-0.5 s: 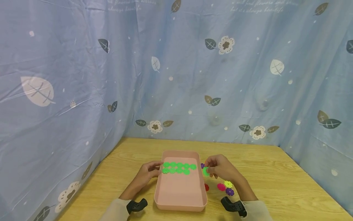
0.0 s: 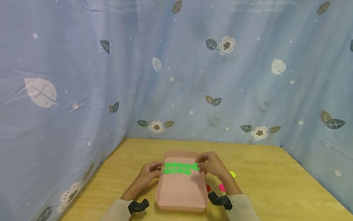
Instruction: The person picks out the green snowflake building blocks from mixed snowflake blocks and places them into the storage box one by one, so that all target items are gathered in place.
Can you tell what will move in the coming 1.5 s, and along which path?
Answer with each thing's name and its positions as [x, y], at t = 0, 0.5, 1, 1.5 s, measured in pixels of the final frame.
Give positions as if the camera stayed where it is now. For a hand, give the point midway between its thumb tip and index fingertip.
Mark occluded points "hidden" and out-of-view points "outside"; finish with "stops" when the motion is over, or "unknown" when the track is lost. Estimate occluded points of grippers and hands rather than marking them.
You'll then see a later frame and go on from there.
green snowflake block: [196, 167] [195, 170] [194, 173] [196, 174]

